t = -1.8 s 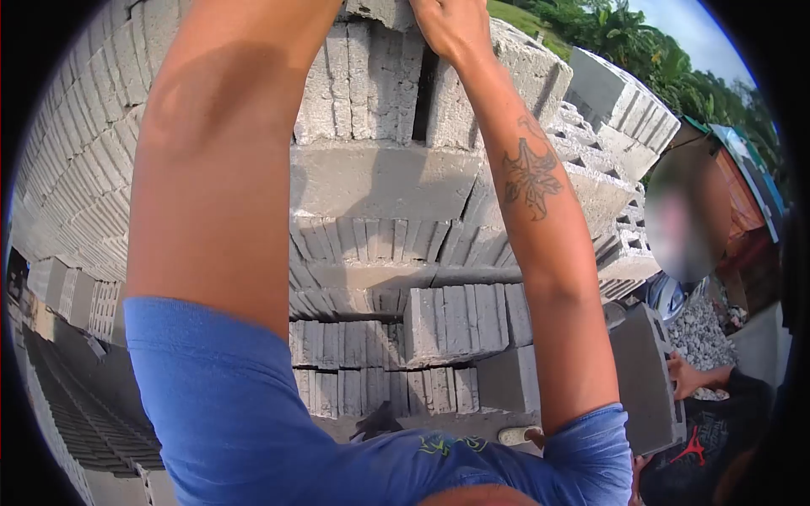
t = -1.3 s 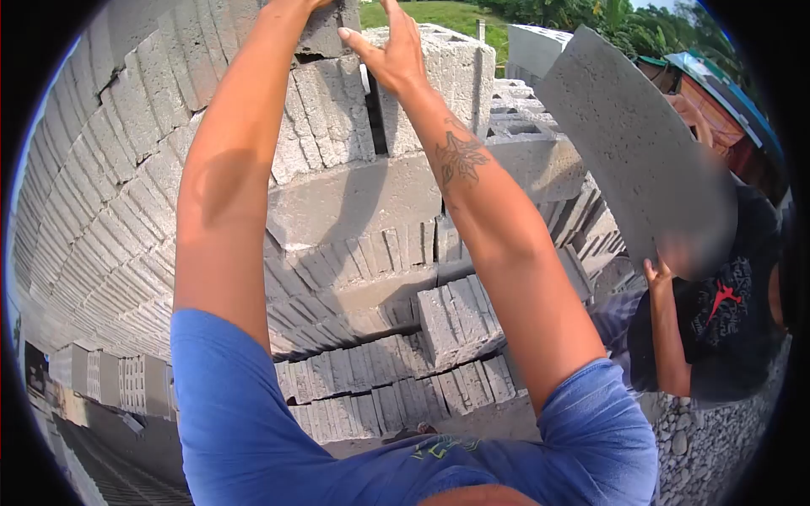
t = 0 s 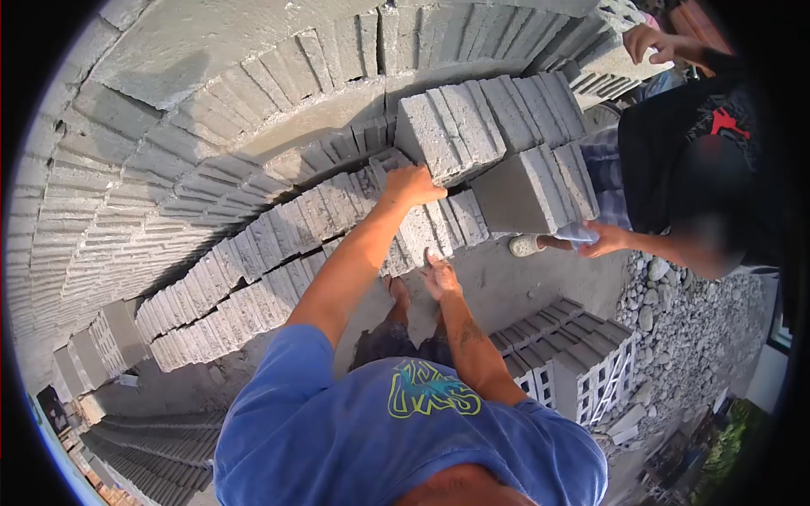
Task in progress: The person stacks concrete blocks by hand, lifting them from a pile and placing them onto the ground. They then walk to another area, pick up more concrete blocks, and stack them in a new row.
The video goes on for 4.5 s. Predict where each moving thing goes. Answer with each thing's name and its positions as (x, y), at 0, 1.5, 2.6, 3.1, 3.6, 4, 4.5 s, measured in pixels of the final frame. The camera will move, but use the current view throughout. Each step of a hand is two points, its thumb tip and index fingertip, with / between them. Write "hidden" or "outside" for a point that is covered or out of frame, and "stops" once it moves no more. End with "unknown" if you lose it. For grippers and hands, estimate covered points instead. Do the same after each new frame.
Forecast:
gray hollow concrete block: (428, 135) (428, 135) (428, 135) (428, 135) (429, 142) (439, 166) (418, 210)

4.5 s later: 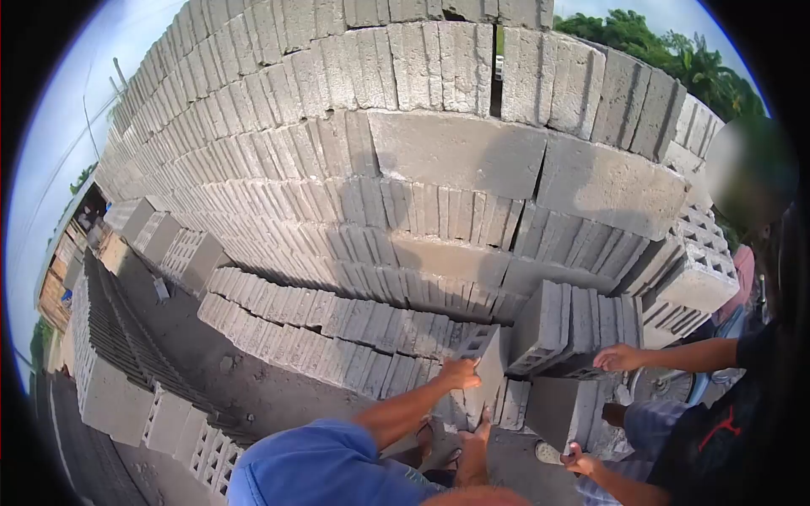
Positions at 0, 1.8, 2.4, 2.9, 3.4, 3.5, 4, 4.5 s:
gray hollow concrete block: (481, 369) hidden outside hidden hidden hidden hidden hidden
gray hollow concrete block: (538, 326) (538, 326) (538, 326) (538, 326) (538, 326) (543, 327) (530, 368) (464, 378)

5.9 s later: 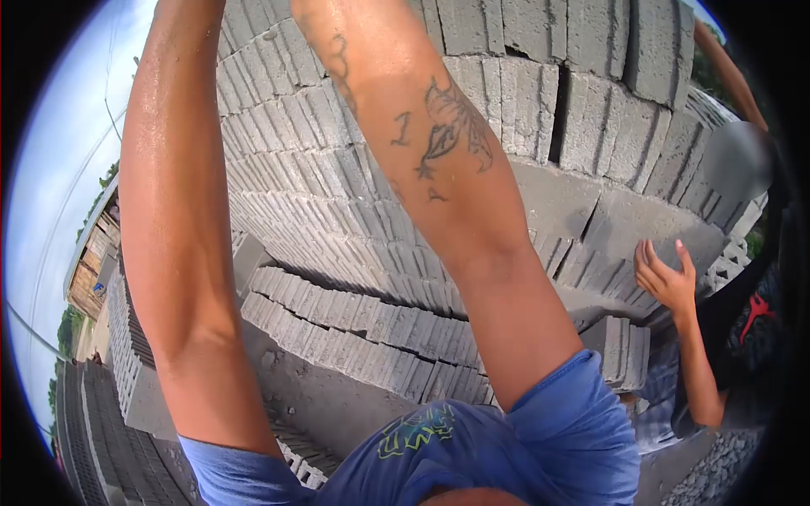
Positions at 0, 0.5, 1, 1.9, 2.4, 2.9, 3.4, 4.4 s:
gray hollow concrete block: hidden hidden (299, 12) hidden hidden hidden outside hidden

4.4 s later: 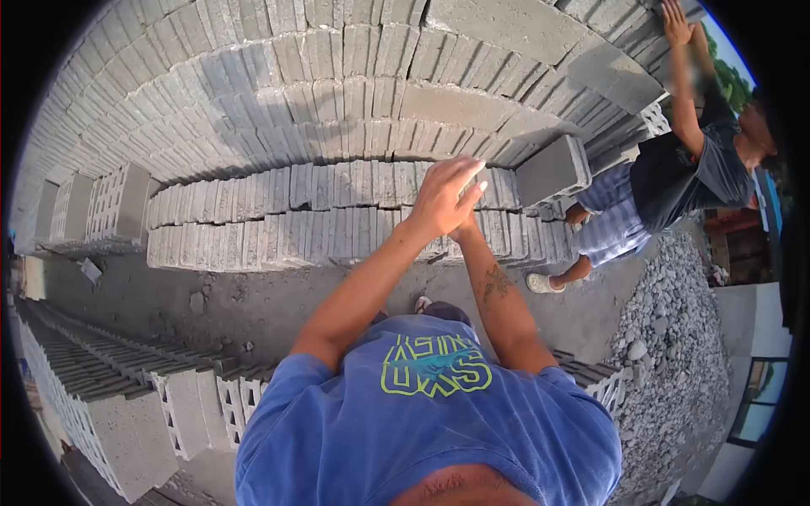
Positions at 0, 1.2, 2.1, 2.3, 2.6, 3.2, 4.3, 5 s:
left hand: (478, 189)/(477, 167) (302, 363)/(299, 361) (195, 321)/(196, 323) (180, 305)/(183, 308) (188, 306)/(191, 302) (195, 286)/(197, 283) (333, 289)/(329, 280) (507, 262)/(506, 254)
right hand: (453, 187)/(438, 188) (375, 270)/(378, 266) (192, 230)/(197, 222) (158, 214)/(161, 207) (245, 264)/(248, 260) (291, 358)/(294, 367) (387, 404)/(383, 403) (481, 377)/(478, 377)

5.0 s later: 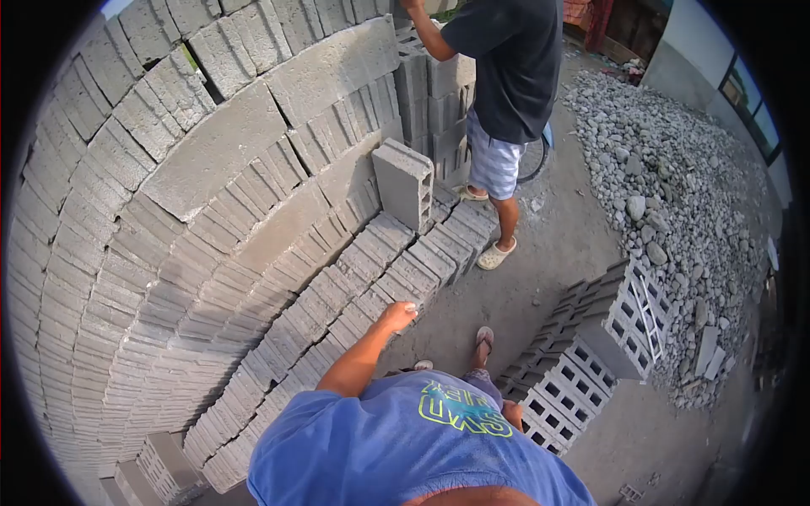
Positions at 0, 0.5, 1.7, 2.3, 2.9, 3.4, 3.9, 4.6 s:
left hand: (415, 316)/(412, 307) (398, 352)/(392, 351) (383, 408)/(378, 407) (375, 426)/(376, 425) (382, 364)/(384, 364) (406, 375)/(405, 377) (401, 381)/(399, 379) (366, 400)/(369, 398)
right hand: (498, 400)/(499, 400) (557, 297)/(553, 301) (461, 333)/(464, 332) (417, 332)/(422, 326) (475, 291)/(480, 294) (474, 268)/(478, 273) (468, 286)/(474, 291) (422, 177)/(431, 157)

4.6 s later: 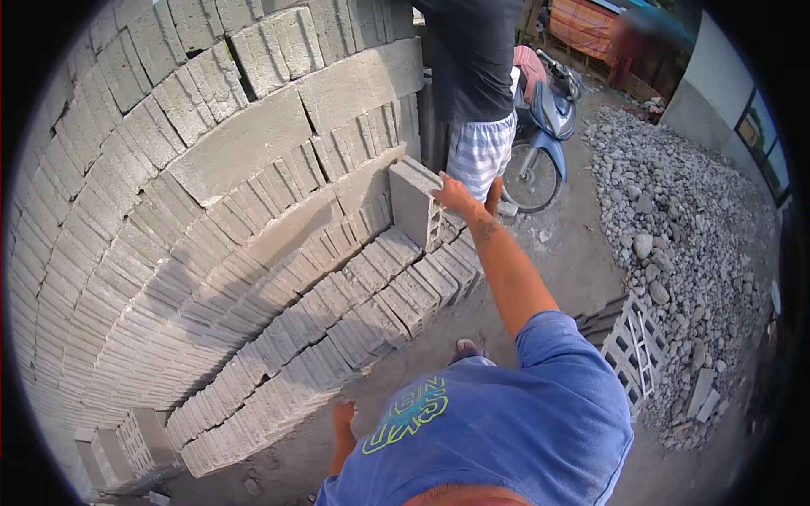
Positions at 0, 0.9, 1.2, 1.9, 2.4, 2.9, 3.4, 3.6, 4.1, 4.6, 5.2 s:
left hand: (354, 404)/(356, 402) (427, 388)/(421, 389) (416, 374)/(415, 374) (406, 368)/(405, 371) (359, 430)/(362, 432) (381, 415)/(380, 417) (395, 419)/(401, 427) (395, 420)/(397, 426) (350, 469)/(352, 469) outside outside
right hand: (432, 195)/(443, 177) (495, 277)/(500, 283) (521, 321)/(523, 326) (480, 313)/(483, 319) (463, 346)/(463, 349) (416, 337)/(423, 336) (416, 311)/(403, 307) (414, 311)/(402, 307) (359, 356)/(355, 355) (269, 435)/(271, 433) (193, 445)/(196, 445)

